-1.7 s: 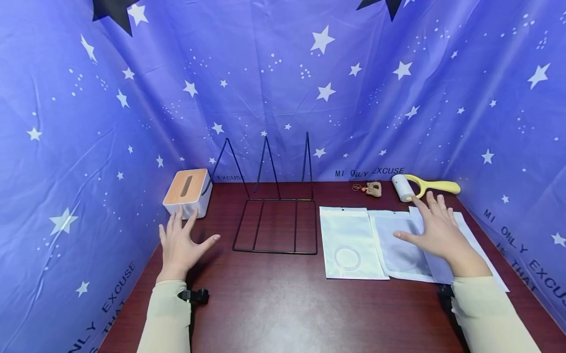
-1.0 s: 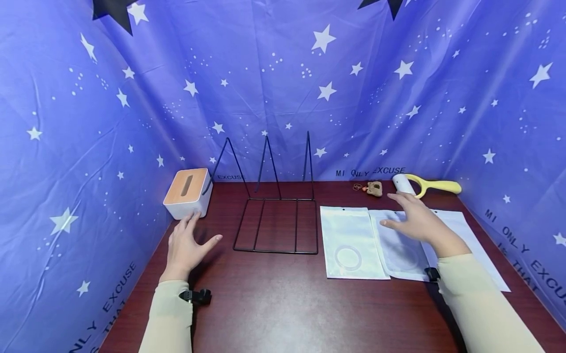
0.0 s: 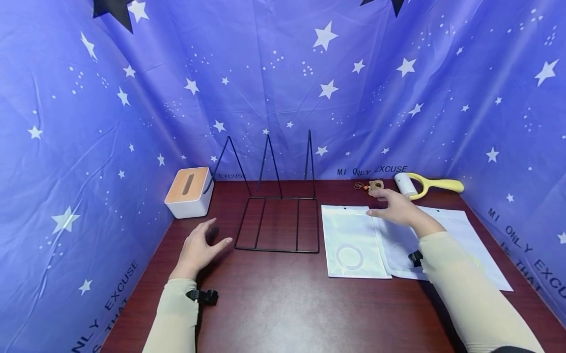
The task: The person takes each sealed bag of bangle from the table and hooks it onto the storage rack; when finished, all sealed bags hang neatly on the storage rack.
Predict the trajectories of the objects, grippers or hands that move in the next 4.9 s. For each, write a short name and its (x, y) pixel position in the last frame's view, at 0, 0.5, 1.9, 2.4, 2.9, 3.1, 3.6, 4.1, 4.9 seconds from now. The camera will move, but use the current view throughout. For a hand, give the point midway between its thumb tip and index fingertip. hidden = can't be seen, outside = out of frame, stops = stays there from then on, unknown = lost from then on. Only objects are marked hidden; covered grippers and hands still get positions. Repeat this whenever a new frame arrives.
sealed bag with pale lavender bangle: (353, 239) (353, 239) (353, 239) (351, 240) (347, 233) (348, 229) stops
left hand: (225, 229) (232, 235) (241, 243) stops
right hand: (373, 202) (366, 202) (364, 213) (364, 212) (362, 201) (365, 196) (367, 187) (371, 188) (374, 199)

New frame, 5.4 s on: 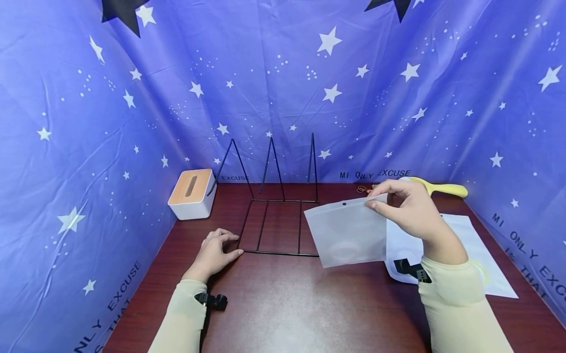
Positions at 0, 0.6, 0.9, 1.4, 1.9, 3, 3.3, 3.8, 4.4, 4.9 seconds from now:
sealed bag with pale lavender bangle: (348, 235) (338, 234) (329, 233) (314, 232) (298, 233) (280, 236) (275, 234) (259, 230) (251, 226) (242, 224)
left hand: (243, 246) (242, 246) (243, 247) (242, 246) (254, 251) (271, 258) (265, 254) (251, 249) (242, 249) (235, 248)
right hand: (376, 203) (366, 203) (357, 202) (339, 201) (319, 204) (297, 211) (294, 214) (289, 220) (283, 218) (269, 214)

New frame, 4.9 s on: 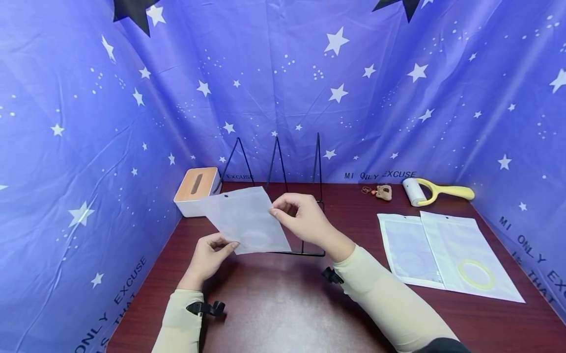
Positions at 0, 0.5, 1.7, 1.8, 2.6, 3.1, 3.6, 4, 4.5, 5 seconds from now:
sealed bag with pale lavender bangle: (247, 222) (239, 220) (232, 215) (232, 214) (233, 201) (234, 192) (238, 184) (239, 179) stops
left hand: (240, 246) (230, 241) (220, 235) (219, 232) (217, 215) (218, 202) (220, 198) (221, 194) stops
right hand: (273, 213) (265, 209) (259, 204) (259, 203) (261, 191) (261, 180) (265, 172) stops

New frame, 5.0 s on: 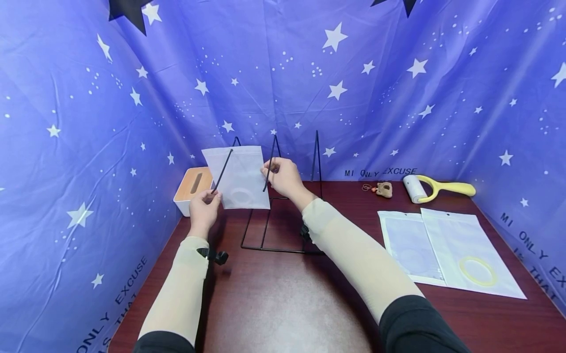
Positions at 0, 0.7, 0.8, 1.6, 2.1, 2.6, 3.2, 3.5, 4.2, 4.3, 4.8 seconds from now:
left hand: (222, 193) (222, 193) (222, 194) (221, 201) (230, 213) (239, 225) (243, 233) (244, 236) (246, 240) stops
right hand: (265, 168) (267, 166) (268, 166) (285, 181) (304, 193) (341, 198) (382, 186) (397, 182) (415, 179) (416, 179) (419, 181)

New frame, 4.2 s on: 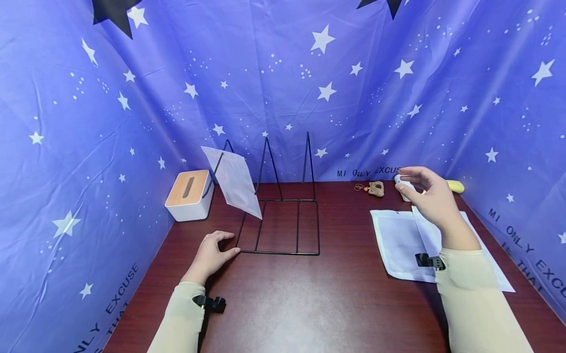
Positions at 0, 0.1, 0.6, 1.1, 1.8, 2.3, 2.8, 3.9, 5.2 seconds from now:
sealed bangle bag with grayish window: (403, 244) (403, 244) (403, 244) (403, 244) (403, 244) (403, 244) (403, 244) (395, 246) (379, 231)
right hand: (405, 178) (406, 178) (409, 180) (408, 182) (407, 199) (405, 209) (405, 213) (393, 213) (385, 191)

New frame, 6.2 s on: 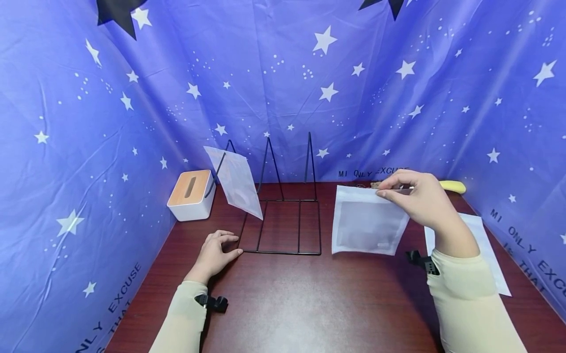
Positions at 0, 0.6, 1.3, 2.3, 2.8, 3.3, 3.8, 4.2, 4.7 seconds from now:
sealed bangle bag with grayish window: (370, 221) (369, 221) (362, 221) (340, 224) (322, 228) (312, 233) (308, 233) (302, 232) (292, 229)
left hand: (243, 246) (243, 246) (243, 246) (246, 242) (270, 245) (286, 252) (287, 255) (281, 252) (274, 250)
right hand: (384, 192) (387, 196) (384, 197) (362, 198) (343, 202) (330, 207) (326, 209) (328, 207) (333, 215)

